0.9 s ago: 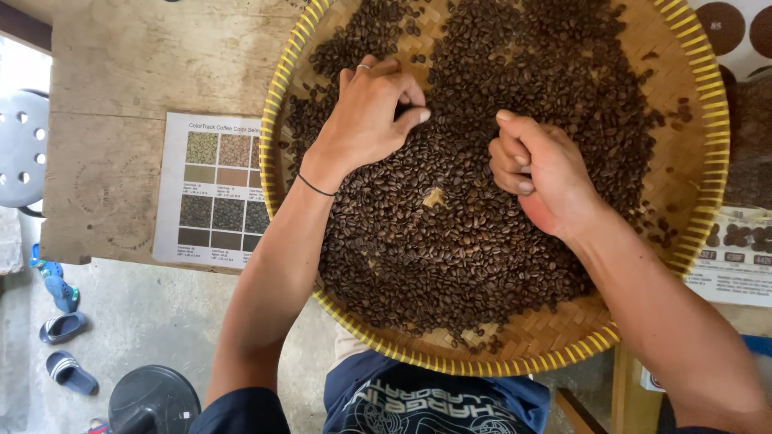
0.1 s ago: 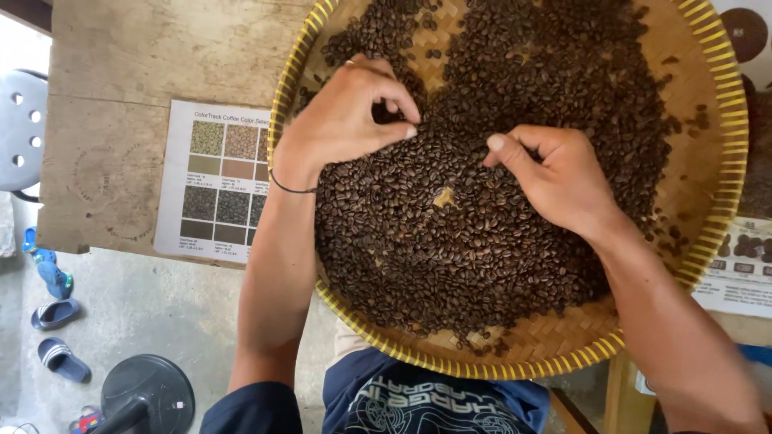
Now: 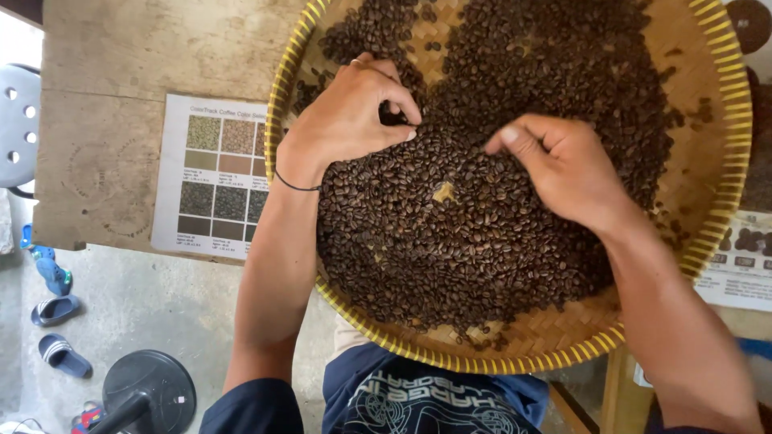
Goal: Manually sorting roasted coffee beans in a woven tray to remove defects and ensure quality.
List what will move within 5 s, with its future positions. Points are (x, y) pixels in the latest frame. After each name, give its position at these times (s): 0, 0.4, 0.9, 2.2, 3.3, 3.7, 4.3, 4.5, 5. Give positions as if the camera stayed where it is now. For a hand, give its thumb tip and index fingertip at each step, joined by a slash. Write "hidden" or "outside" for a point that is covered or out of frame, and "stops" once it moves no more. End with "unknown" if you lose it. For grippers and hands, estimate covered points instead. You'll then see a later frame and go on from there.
handful of defective coffee beans: hidden hidden hidden (566, 155) hidden hidden (570, 155) (572, 155) (547, 155)
left hand: (413, 132)/(415, 128) (419, 133)/(416, 125) (444, 122)/(439, 119) (510, 166)/(498, 159) (450, 166)/(459, 172) (451, 172)/(461, 180) (482, 195)/(480, 196) (496, 215)/(498, 207) (519, 166)/(509, 158)
right hand: (505, 134)/(488, 148) (505, 182)/(498, 178) (504, 180)/(500, 183) (545, 121)/(550, 137) (481, 187)/(474, 178) (487, 189)/(476, 183) (555, 133)/(552, 134) (556, 135)/(552, 133) (542, 129)/(535, 143)

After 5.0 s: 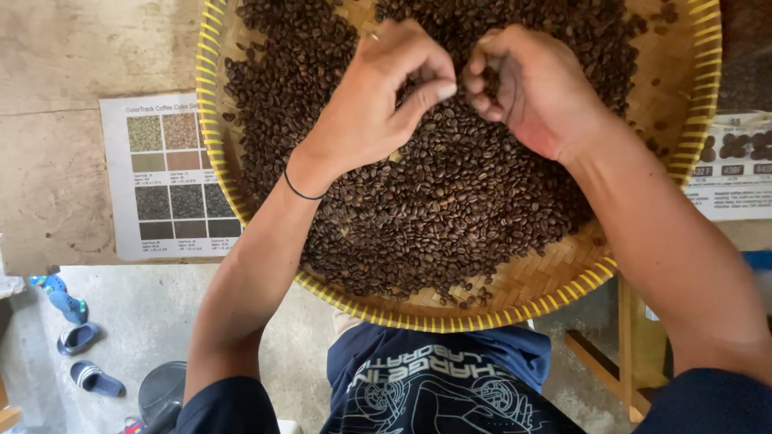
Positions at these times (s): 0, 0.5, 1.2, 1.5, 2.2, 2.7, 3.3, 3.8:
pile of roasted coffee beans: (434, 142) (434, 142) (434, 142) (434, 142) (445, 127) (436, 115) stops
handful of defective coffee beans: (492, 82) (487, 91) (481, 102) hidden hidden hidden hidden hidden
left hand: (459, 97)/(447, 92) (451, 150)/(449, 148) (470, 98)/(451, 87) (468, 80)/(471, 30) (485, 123)/(494, 46) (443, 113)/(468, 49) (357, 19)/outside (352, 26)/outside
right hand: (482, 53)/(476, 71) (477, 33)/(516, 75) (459, 55)/(454, 92) (480, 36)/(533, 84) outside (506, 96)/(554, 29) (350, 207)/(352, 103) (356, 235)/(323, 158)

